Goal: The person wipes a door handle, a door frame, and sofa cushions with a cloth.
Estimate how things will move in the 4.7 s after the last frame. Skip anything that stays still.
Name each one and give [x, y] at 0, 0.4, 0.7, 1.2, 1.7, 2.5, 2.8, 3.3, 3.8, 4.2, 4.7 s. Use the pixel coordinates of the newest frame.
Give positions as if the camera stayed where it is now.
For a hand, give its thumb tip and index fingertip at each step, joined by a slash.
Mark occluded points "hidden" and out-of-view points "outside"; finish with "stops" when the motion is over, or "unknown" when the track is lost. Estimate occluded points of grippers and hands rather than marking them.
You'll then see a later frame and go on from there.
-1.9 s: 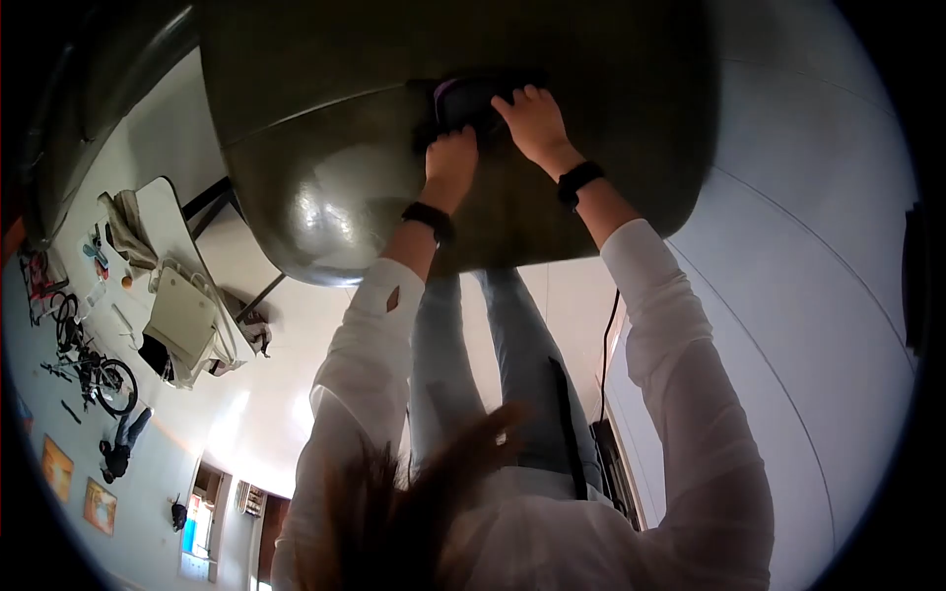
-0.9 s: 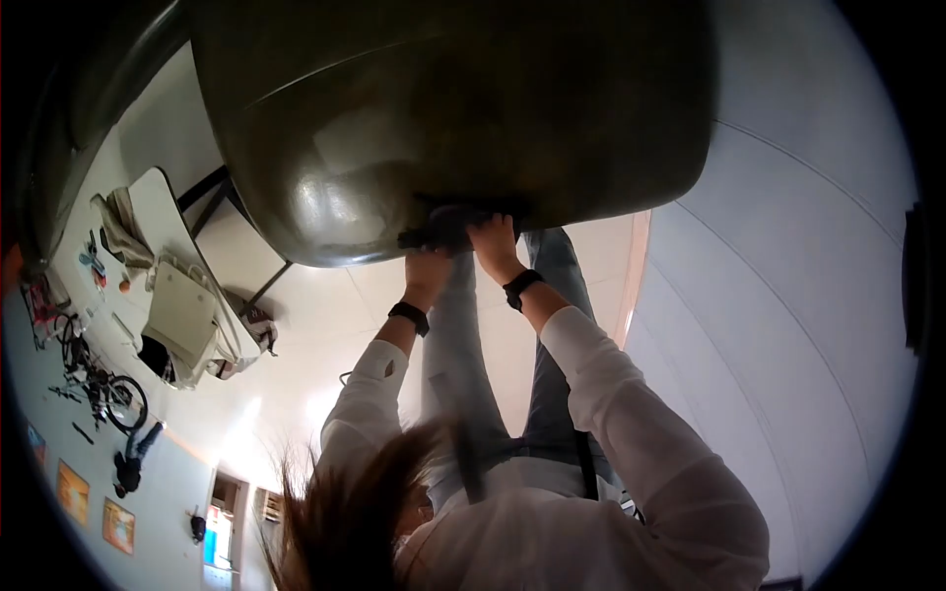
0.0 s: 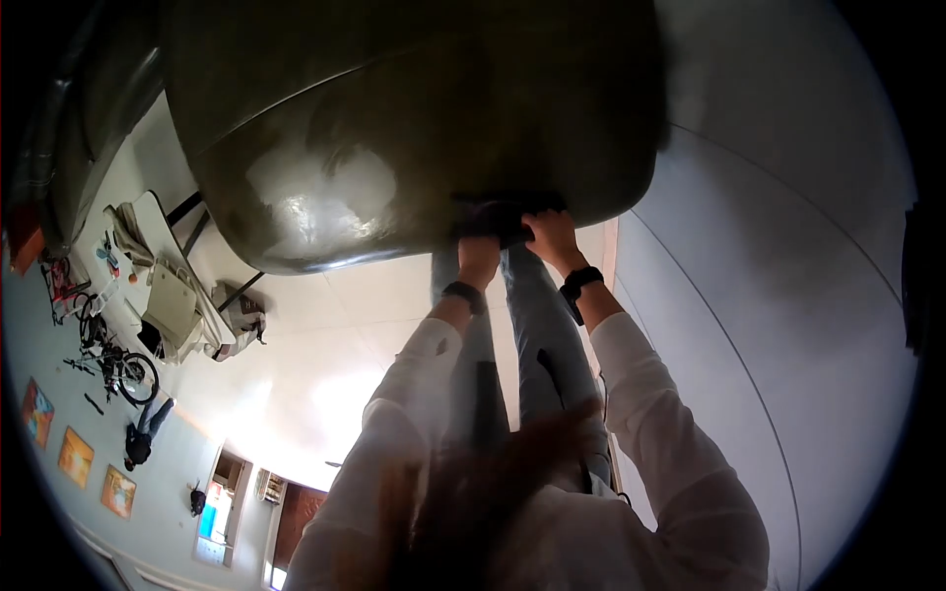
dark cleaning cloth: [501, 219] [563, 211] [614, 49] [533, 146] [624, 195] [543, 104] [600, 244] [485, 294] [423, 379] [482, 432] [403, 463]
left hand: [492, 252]/[491, 245] [535, 224]/[524, 213] [577, 75]/[570, 65] [528, 193]/[520, 186] [607, 218]/[608, 215] [535, 158]/[527, 151] [581, 263]/[574, 253] [470, 324]/[464, 314] [421, 394]/[413, 388] [460, 450]/[456, 439] [393, 471]/[386, 464]
right hand: [530, 237]/[527, 224] [594, 217]/[589, 195] [643, 80]/[650, 58] [567, 172]/[564, 162] [640, 199]/[638, 193] [588, 132]/[573, 101] [617, 254]/[611, 230] [506, 316]/[504, 307] [450, 399]/[454, 394] [498, 436]/[498, 430] [429, 467]/[425, 461]

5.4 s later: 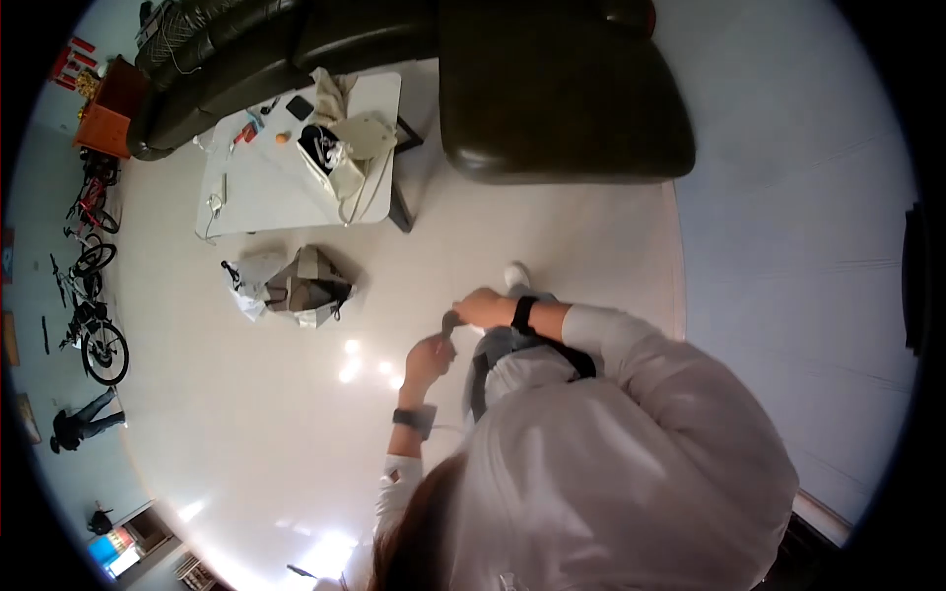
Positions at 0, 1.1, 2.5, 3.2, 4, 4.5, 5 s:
dark cleaning cloth: [449, 321] [343, 246] [369, 444] [294, 457] [219, 447] [184, 434] [133, 362]
left hand: [451, 343]/[447, 352] [344, 256]/[341, 257] [355, 430]/[357, 425] [281, 453]/[282, 446] [214, 438]/[217, 433] [174, 429]/[176, 424] [131, 358]/[134, 358]
right hand: [461, 320]/[462, 312] [351, 248]/[355, 244] [370, 462]/[376, 461] [303, 467]/[310, 470] [218, 459]/[225, 460] [190, 441]/[196, 443] [133, 366]/[137, 366]

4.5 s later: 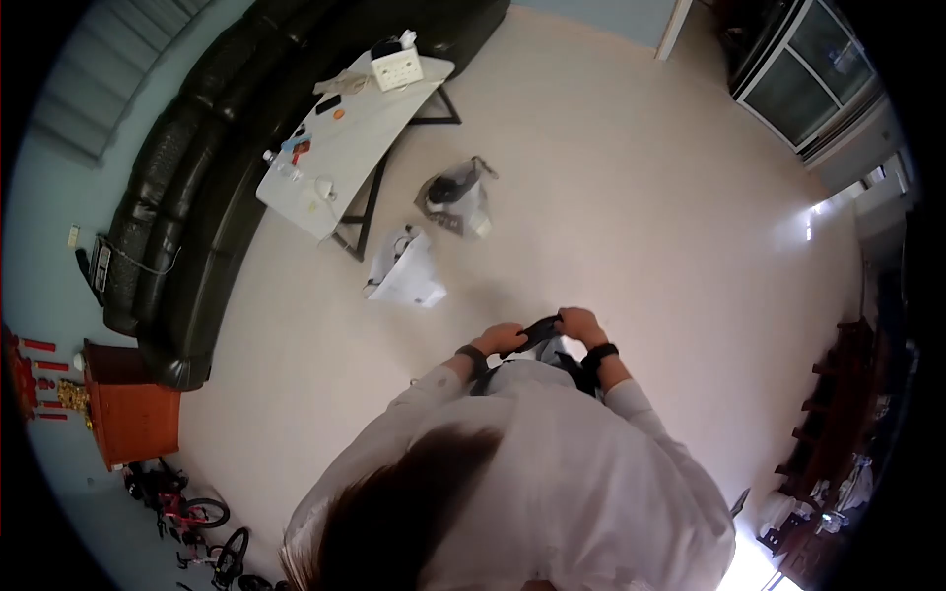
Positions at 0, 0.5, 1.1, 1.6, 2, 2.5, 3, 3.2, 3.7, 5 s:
dark cleaning cloth: [541, 328] [368, 414] [317, 431] [248, 410] [221, 398] [203, 376] [180, 322] [180, 312] [171, 292] [145, 295]
left hand: [525, 339]/[518, 343] [358, 422]/[362, 425] [313, 444]/[322, 446] [249, 424]/[253, 424] [219, 413]/[223, 411] [198, 388]/[202, 389] [176, 335]/[178, 337] [174, 324]/[177, 326] [167, 302]/[170, 304] [140, 303]/[141, 303]
right hand: [556, 323]/[562, 320] [373, 405]/[380, 397] [314, 418]/[317, 410] [247, 403]/[246, 393] [222, 387]/[222, 380] [204, 363]/[207, 360] [183, 310]/[185, 309] [184, 300]/[187, 299] [172, 284]/[176, 282] [150, 288]/[149, 286]

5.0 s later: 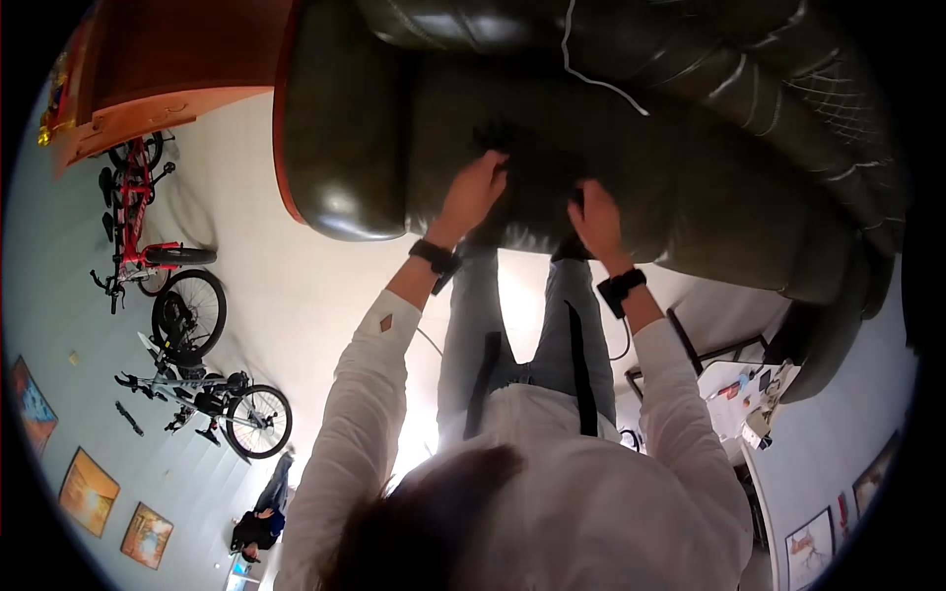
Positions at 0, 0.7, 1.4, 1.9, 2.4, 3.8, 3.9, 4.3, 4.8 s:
dark cleaning cloth: [538, 171] [432, 208] [451, 97] [467, 179] [484, 238] [549, 200] [554, 192] [554, 131] [510, 195]
left hand: [503, 175]/[500, 162] [402, 232]/[403, 228] [422, 110]/[421, 106] [446, 207]/[446, 205] [461, 255]/[460, 251] [534, 179]/[548, 183] [543, 169]/[555, 177] [540, 115]/[555, 119] [505, 180]/[515, 180]
right hand: [573, 201]/[578, 187] [457, 230]/[463, 224] [488, 113]/[487, 101] [494, 188]/[493, 182] [499, 247]/[507, 241] [553, 158]/[558, 157] [554, 147]/[563, 146] [542, 94]/[547, 90] [499, 155]/[501, 158]

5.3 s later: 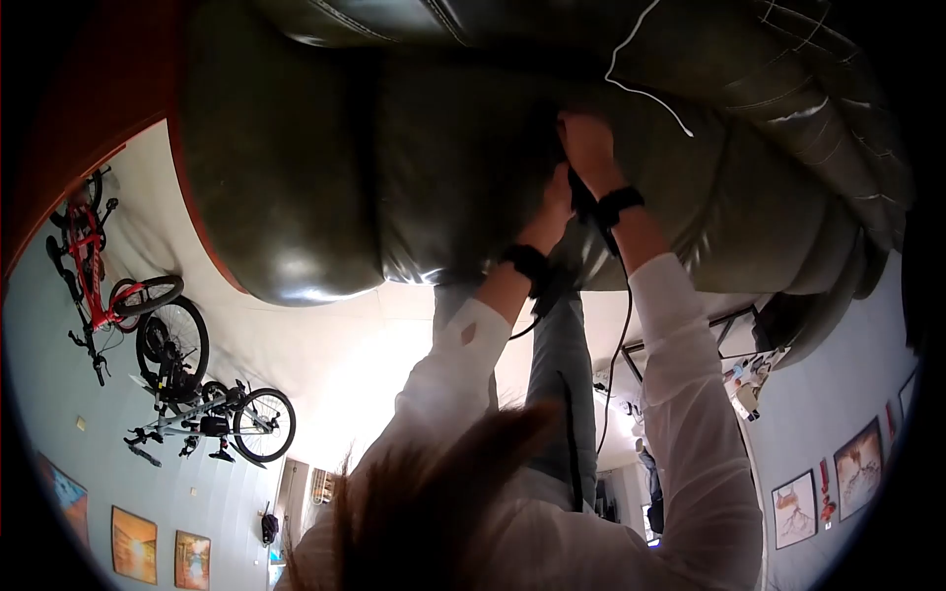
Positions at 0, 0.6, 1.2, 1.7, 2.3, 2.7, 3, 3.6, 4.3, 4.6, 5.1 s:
dark cleaning cloth: [576, 180] [523, 232] [595, 199] [605, 211] [621, 253] [618, 239] [636, 259] [651, 259] [616, 285] [601, 276] [686, 225]
left hand: [564, 175]/[575, 174] [525, 219]/[530, 210] [578, 185]/[581, 184] [599, 187]/[597, 194] [624, 230]/[615, 234] [609, 212]/[606, 208] [644, 234]/[635, 248] [655, 234]/[644, 241] [621, 268]/[616, 260] [588, 266]/[589, 251] [687, 209]/[678, 215]
right hand: [562, 130]/[561, 125] [519, 177]/[517, 174] [586, 143]/[587, 138] [604, 153]/[603, 146] [634, 197]/[635, 194] [627, 185]/[628, 178] [638, 209]/[636, 205] [656, 210]/[654, 208] [627, 245]/[627, 244] [615, 228]/[615, 225] [692, 179]/[693, 182]

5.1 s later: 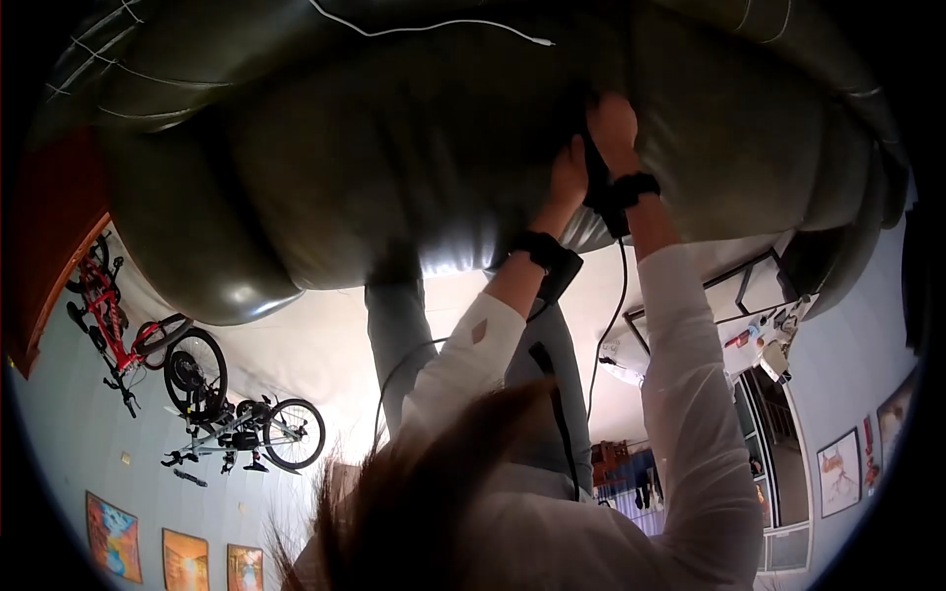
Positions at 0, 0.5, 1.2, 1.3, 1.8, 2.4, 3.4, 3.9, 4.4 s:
dark cleaning cloth: [594, 163] [610, 183] [623, 199] [629, 176] [618, 236] [467, 263] [363, 270] [507, 228] [575, 248]
left hand: [577, 140]/[581, 151] [591, 165]/[589, 176] [612, 175]/[612, 175] [616, 157]/[615, 162] [611, 214]/[605, 202] [476, 281]/[465, 268] [335, 283]/[331, 280] [467, 219]/[458, 209] [542, 257]/[533, 247]
right hand: [588, 101]/[595, 105] [601, 125]/[604, 124] [607, 137]/[610, 132] [614, 114]/[616, 113] [615, 183]/[621, 183] [446, 282]/[473, 258] [389, 267]/[399, 256] [557, 232]/[568, 230] [601, 266]/[604, 266]

